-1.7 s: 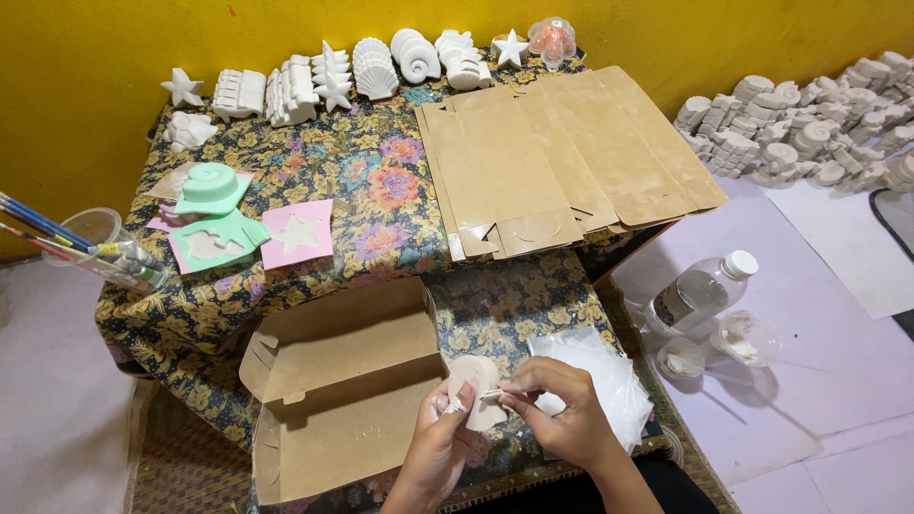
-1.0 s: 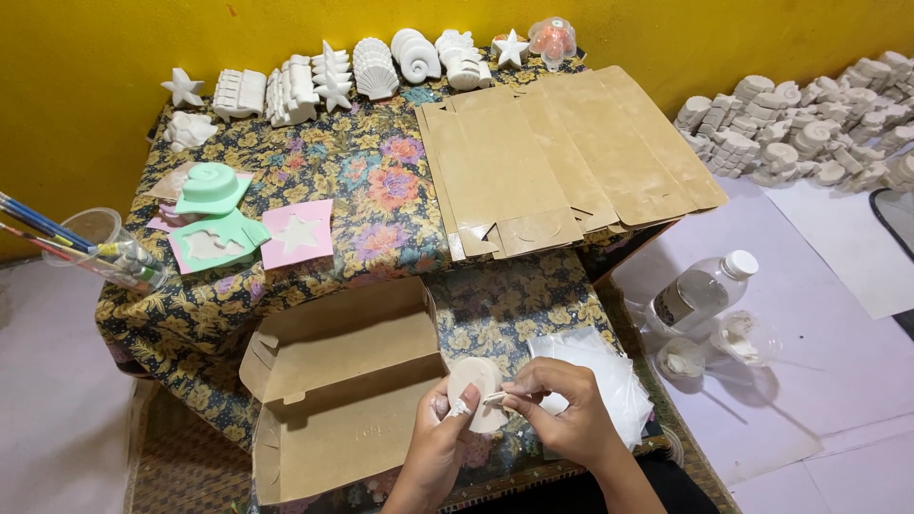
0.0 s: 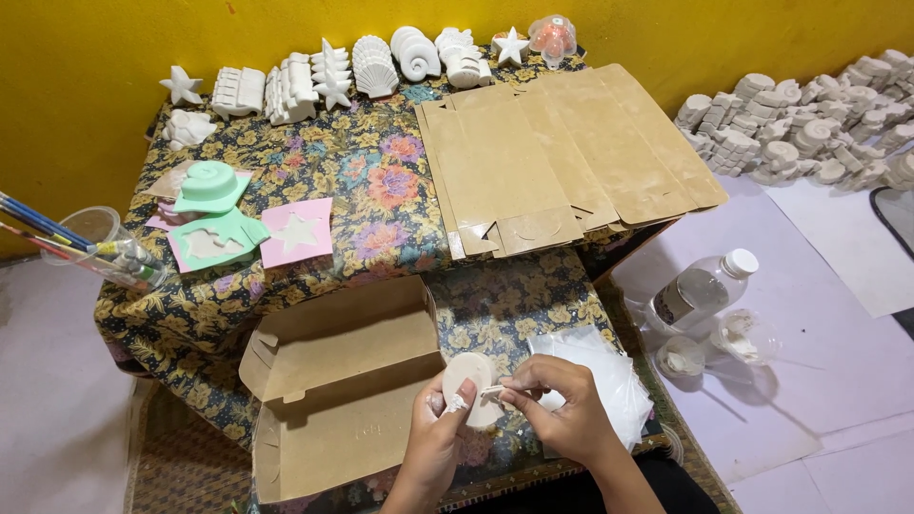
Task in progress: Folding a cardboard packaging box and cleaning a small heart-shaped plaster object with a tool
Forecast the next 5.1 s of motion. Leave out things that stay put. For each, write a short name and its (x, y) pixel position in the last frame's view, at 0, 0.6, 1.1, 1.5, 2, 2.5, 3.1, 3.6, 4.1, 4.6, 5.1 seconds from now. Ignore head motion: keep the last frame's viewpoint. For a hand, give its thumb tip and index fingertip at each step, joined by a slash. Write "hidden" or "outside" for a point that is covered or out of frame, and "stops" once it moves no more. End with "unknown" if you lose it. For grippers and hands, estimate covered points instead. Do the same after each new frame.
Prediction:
white plaster shell piece: (471, 387) (470, 383) (479, 391) (486, 399) (492, 410) (488, 420) (504, 431) (482, 386) (459, 378) stops
small metal scraping tool: (496, 390) (495, 388) (505, 378) (510, 373) (520, 366) (534, 385) (532, 367) (553, 387) (502, 362) (505, 366) (493, 375)
left hand: (472, 380)/(482, 366) (466, 379)/(477, 359) (478, 384)/(489, 369) (489, 392)/(494, 373) (503, 404)/(510, 397) (489, 409)/(491, 390) (511, 432)/(513, 410) (492, 414)/(468, 362) (470, 396)/(451, 381) stops
right hand: (501, 394)/(512, 396) (499, 395)/(507, 397) (512, 378)/(523, 386) (517, 375)/(523, 382) (516, 366)/(516, 370) (499, 431)/(501, 391) (514, 366)/(497, 354) (501, 387)/(489, 366) (508, 375)/(505, 364) (504, 375)/(504, 369) (496, 386)/(502, 389)

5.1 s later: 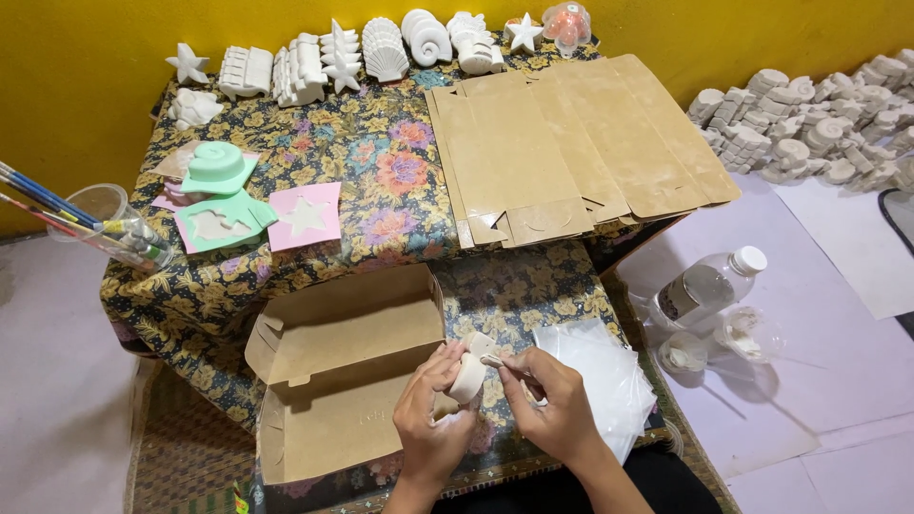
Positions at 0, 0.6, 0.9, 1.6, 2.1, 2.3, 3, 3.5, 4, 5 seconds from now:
white plaster shell piece: (471, 370) (485, 384) (480, 380) (476, 382) (494, 385) (499, 379) (484, 386) (482, 385) (480, 373) (486, 370)
small metal scraping tool: (500, 364) (524, 363) (512, 376) (511, 371) (526, 347) (514, 365) (523, 366) (519, 366) (510, 352) (556, 376)
left hand: (477, 389)/(461, 375) (479, 368)/(491, 350) (476, 366)/(485, 348) (475, 368)/(484, 349) (495, 411)/(497, 366) (492, 391)/(498, 359) (486, 374)/(488, 352) (494, 388)/(476, 343) (483, 397)/(471, 375) (497, 387)/(477, 353)
right hand: (503, 375)/(508, 379) (526, 369)/(522, 360) (514, 383)/(519, 384) (509, 377)/(515, 376) (530, 357)/(529, 352) (519, 371)/(521, 367) (523, 372)/(524, 365) (520, 371)/(524, 371) (511, 362)/(511, 359) (506, 370)/(498, 352)

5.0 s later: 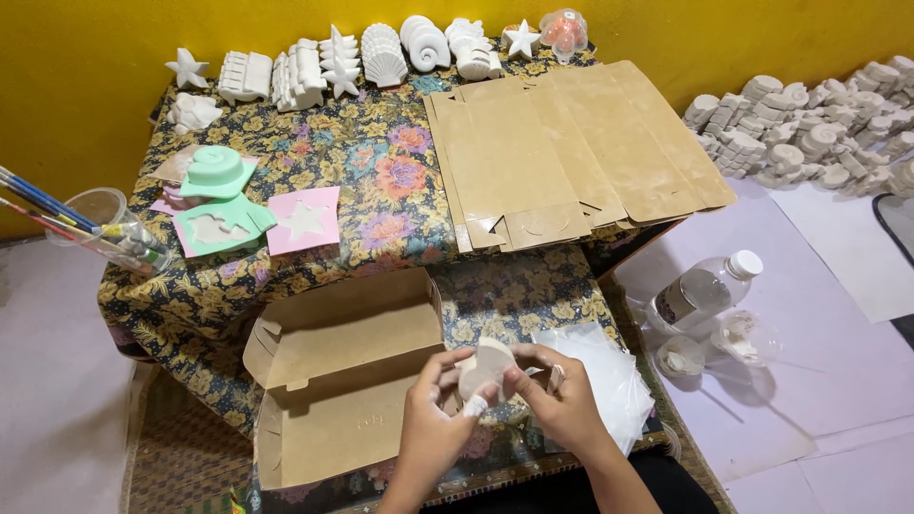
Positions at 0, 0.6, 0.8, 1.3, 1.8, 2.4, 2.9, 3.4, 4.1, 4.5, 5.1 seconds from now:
white plaster shell piece: (486, 373) (471, 364) (473, 366) (471, 365) (460, 362) (469, 367) (491, 387) (508, 363) (475, 368) (470, 373) (464, 373)
small metal scraping tool: (556, 378) (504, 367) (503, 367) (494, 375) (469, 397) (498, 373) (524, 350) (540, 348) (520, 369) (515, 361) (501, 363)
left hand: (496, 390)/(476, 356) (462, 362)/(481, 351) (466, 363)/(483, 351) (468, 365)/(480, 355) (450, 361)/(473, 356) (467, 366)/(473, 350) (501, 392)/(481, 387) (501, 382)/(480, 344) (476, 405)/(478, 336) (456, 418)/(475, 334) (451, 414)/(472, 338)
right hand: (505, 373)/(497, 355) (506, 378)/(505, 364) (505, 377)/(507, 374) (500, 385)/(503, 377) (476, 402)/(470, 396) (504, 381)/(505, 375) (527, 355)/(517, 353) (526, 343)/(512, 367) (517, 382)/(497, 360) (522, 373)/(512, 344) (509, 383)/(512, 365)

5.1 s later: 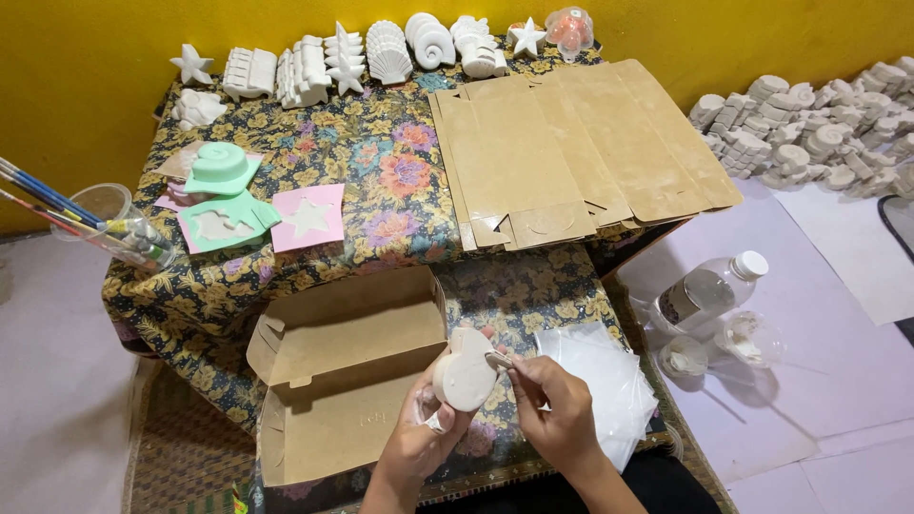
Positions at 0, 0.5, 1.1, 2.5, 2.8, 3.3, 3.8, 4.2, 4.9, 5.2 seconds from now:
small metal scraping tool: (503, 361) (490, 364) (473, 381) (483, 373) (492, 364) (505, 353) (497, 364) (497, 365) (504, 358) (485, 372)
left hand: (453, 412)/(474, 336) (429, 367)/(472, 330) (423, 364)/(468, 329) (441, 367)/(487, 336) (443, 367)/(487, 337) (441, 373)/(473, 347) (436, 372)/(474, 353) (436, 376)/(470, 353) (438, 372)/(476, 352) (423, 362)/(481, 344)
right hand: (511, 381)/(513, 364) (499, 382)/(503, 372) (484, 398)/(486, 404) (491, 393)/(490, 401) (500, 381)/(503, 383) (513, 371)/(516, 371) (503, 385)/(505, 389) (505, 384)/(509, 393) (509, 378)/(514, 378) (497, 387)/(503, 389)

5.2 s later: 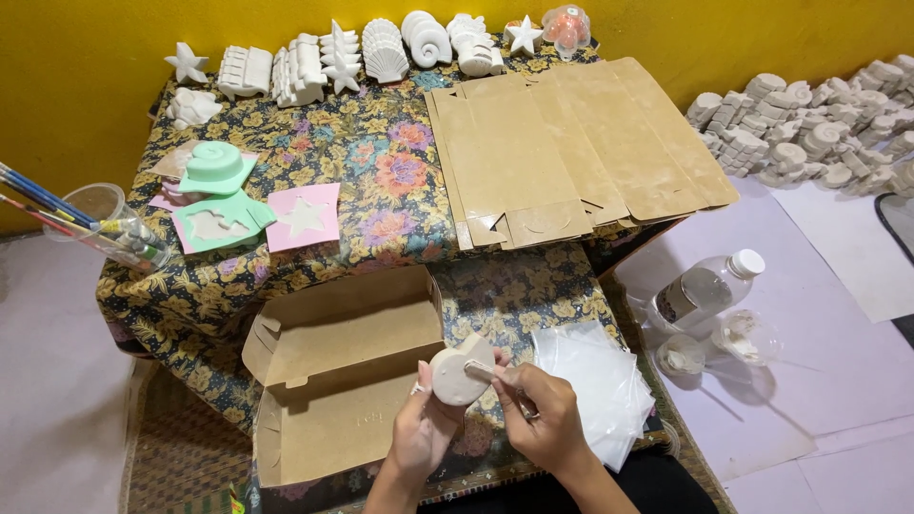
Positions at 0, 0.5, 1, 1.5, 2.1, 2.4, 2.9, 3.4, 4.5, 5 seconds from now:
small metal scraping tool: (483, 371) (463, 384) (496, 356) (499, 354) (490, 354) (474, 383) (474, 386) (485, 382) (489, 363) (486, 359)
left hand: (421, 362)/(479, 344) (411, 363)/(464, 334) (432, 366)/(469, 333) (434, 360)/(478, 336) (453, 365)/(475, 333) (448, 366)/(477, 336) (456, 368)/(488, 344) (444, 363)/(488, 342) (435, 362)/(474, 332) (426, 362)/(449, 320)
right hand: (495, 387)/(501, 388) (478, 401)/(482, 412) (503, 376)/(511, 369) (508, 375)/(510, 367) (496, 372)/(498, 370) (483, 398)/(488, 396) (485, 402)/(486, 398) (486, 394)/(492, 395) (497, 384)/(497, 383) (498, 385)/(495, 391)

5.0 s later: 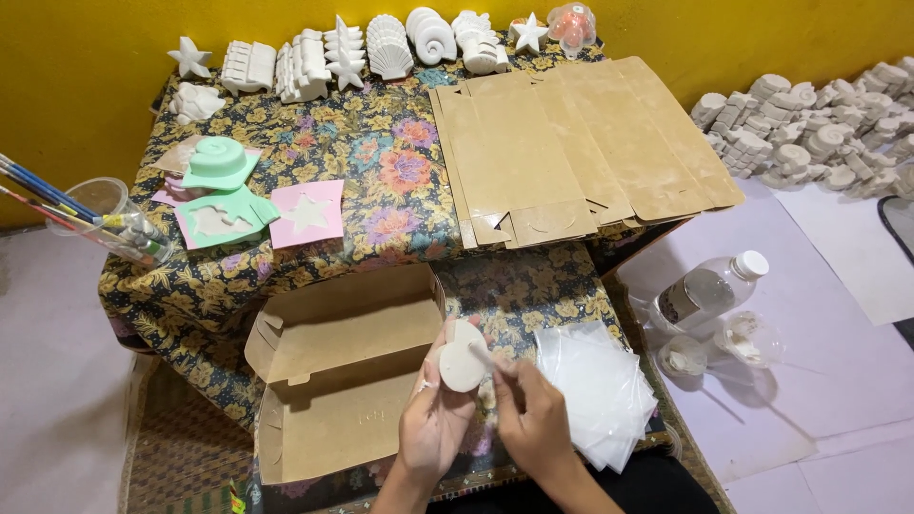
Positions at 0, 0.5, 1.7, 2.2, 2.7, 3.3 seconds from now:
small metal scraping tool: (488, 358) (478, 371) (496, 358) (498, 356) (494, 361) (460, 388)
left hand: (429, 361)/(452, 319) (422, 364)/(443, 318) (436, 368)/(464, 326) stops
right hand: (500, 384)/(497, 390) (488, 395)/(485, 397) (506, 384)/(505, 390) (508, 377)/(512, 379) (503, 382)/(503, 389) (483, 413)/(477, 415)

